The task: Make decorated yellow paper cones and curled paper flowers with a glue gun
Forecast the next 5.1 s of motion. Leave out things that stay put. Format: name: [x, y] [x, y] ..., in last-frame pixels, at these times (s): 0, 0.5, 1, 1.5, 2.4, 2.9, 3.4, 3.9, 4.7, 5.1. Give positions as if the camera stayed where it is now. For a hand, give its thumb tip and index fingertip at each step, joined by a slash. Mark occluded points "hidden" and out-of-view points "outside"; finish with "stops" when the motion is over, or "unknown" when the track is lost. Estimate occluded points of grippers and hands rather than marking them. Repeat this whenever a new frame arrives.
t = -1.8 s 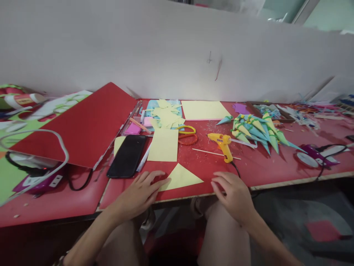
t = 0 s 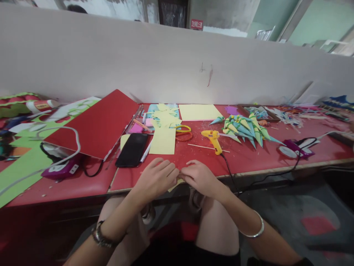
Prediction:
folded yellow paper triangle: [178, 183] [192, 164] [192, 161] [192, 163] [192, 168] [191, 167] [177, 157] [158, 133] [162, 136] [167, 137]
left hand: [176, 172]/[173, 177] [152, 168]/[154, 171] [152, 168]/[154, 170] [152, 169]/[153, 171] [151, 176]/[155, 177] unknown
right hand: [179, 175]/[184, 183] [203, 162]/[203, 169] [204, 161]/[203, 167] [202, 162]/[201, 165] [202, 167]/[200, 163] [200, 166]/[197, 163] [187, 154]/[185, 161] [167, 132]/[168, 142] [163, 142]/[164, 136] [176, 130]/[173, 133]

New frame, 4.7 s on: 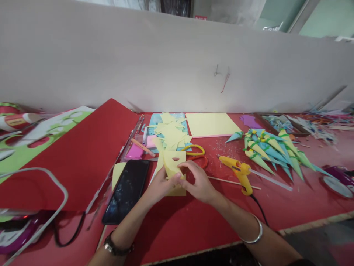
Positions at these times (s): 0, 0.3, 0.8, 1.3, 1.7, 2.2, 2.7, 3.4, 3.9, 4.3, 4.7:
folded yellow paper triangle: [173, 170] [180, 170] [175, 163] [173, 161] [175, 164] [178, 159] [178, 160] [180, 163] [182, 167] [184, 168] [177, 180]
left hand: [184, 172]/[180, 159] [181, 175]/[183, 168] [165, 163]/[164, 170] [161, 162]/[163, 170] [175, 166]/[169, 154] [169, 167]/[161, 173] [178, 166]/[178, 175] [179, 171]/[178, 179] [178, 172]/[174, 180] [180, 176]/[180, 180] [185, 181]/[180, 189]
right hand: [176, 182]/[177, 170] [192, 161]/[188, 163] [193, 170]/[182, 162] [190, 163]/[191, 169] [187, 165]/[191, 173] [191, 164]/[191, 169] [188, 166]/[192, 169] [183, 170]/[181, 168] [181, 175]/[181, 172] [181, 175]/[177, 171] [178, 187]/[176, 190]

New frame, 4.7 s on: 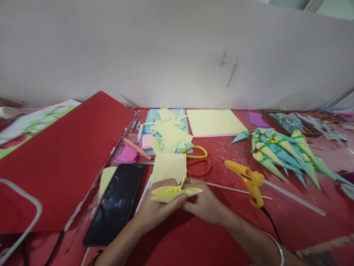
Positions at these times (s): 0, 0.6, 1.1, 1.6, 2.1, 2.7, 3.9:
folded yellow paper triangle: [175, 192] [170, 186] [171, 183] [170, 184] [170, 185] [176, 183] [182, 186]
left hand: [184, 194]/[179, 203] [180, 185]/[182, 188] [178, 184]/[181, 185] [178, 181]/[180, 182] [177, 181]/[178, 185] [181, 185]/[176, 196] [171, 181]/[163, 198]
right hand: [176, 202]/[173, 205] [187, 179]/[189, 181] [188, 176]/[192, 179] [187, 178]/[187, 173] [188, 176]/[190, 181] [182, 186]/[185, 192] [182, 184]/[177, 208]

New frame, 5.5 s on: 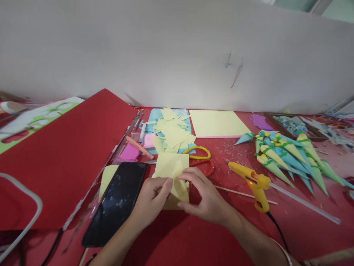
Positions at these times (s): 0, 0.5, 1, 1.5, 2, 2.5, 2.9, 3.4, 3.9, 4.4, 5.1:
folded yellow paper triangle: [178, 186] [178, 180] [186, 186] [188, 183] [186, 184] [187, 177] [188, 177] [192, 182] [193, 188] [193, 184] [190, 173]
left hand: [172, 178]/[166, 201] [171, 178]/[164, 202] [177, 183]/[172, 207] [181, 181]/[174, 205] [179, 178]/[178, 205] [185, 188]/[179, 205] [185, 187]/[180, 204] [187, 191]/[179, 209] [189, 196]/[181, 215] [188, 192]/[181, 211] [186, 187]/[183, 202]
right hand: [181, 202]/[178, 180] [187, 194]/[180, 181] [186, 185]/[186, 188] [191, 178]/[192, 165] [187, 192]/[179, 185] [188, 184]/[192, 189] [188, 183]/[191, 171] [183, 189]/[185, 190] [188, 181]/[194, 192] [192, 176]/[193, 189] [192, 175]/[185, 193]

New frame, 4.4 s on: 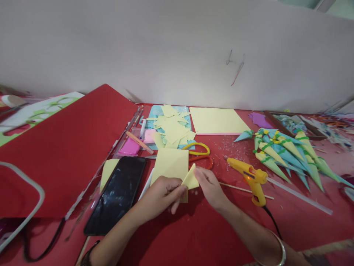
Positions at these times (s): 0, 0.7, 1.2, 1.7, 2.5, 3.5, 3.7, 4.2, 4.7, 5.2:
folded yellow paper triangle: [191, 179] [188, 168] [169, 153] [167, 157] [161, 149] [174, 164] stops
rectangular yellow paper sheet: [171, 169] [171, 169] [171, 169] [171, 169] [164, 180] [192, 196] [199, 201] [196, 197] stops
left hand: [187, 185]/[179, 204] [184, 181]/[181, 195] [168, 163]/[169, 177] [166, 160]/[165, 172] [158, 160]/[161, 174] [178, 186]/[182, 181] [186, 209]/[192, 182] [189, 216]/[190, 179] [190, 221]/[189, 177] [192, 224]/[190, 176]
right hand: [190, 170]/[191, 183] [190, 169]/[184, 187] [186, 175]/[183, 164] [176, 180]/[173, 169] [185, 155]/[179, 147] [212, 216]/[200, 223] [217, 217]/[208, 226] [196, 205]/[200, 206] [192, 192]/[197, 196] [192, 190]/[198, 196]

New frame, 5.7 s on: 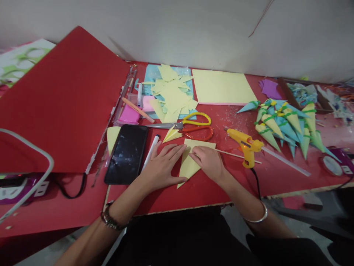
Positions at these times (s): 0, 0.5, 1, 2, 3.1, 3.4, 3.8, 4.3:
left hand: [187, 179]/[188, 146] [188, 176]/[188, 149] [188, 178]/[187, 151] [183, 186]/[189, 163] [180, 186]/[188, 162] [178, 188]/[189, 162] [182, 187]/[188, 162] [183, 170]/[186, 170]
right hand: [190, 154]/[194, 158] [190, 155]/[194, 159] [190, 155]/[194, 158] [194, 170]/[188, 166] [218, 167]/[211, 159] [217, 164]/[213, 150] [207, 164]/[205, 162] [203, 184]/[202, 175]

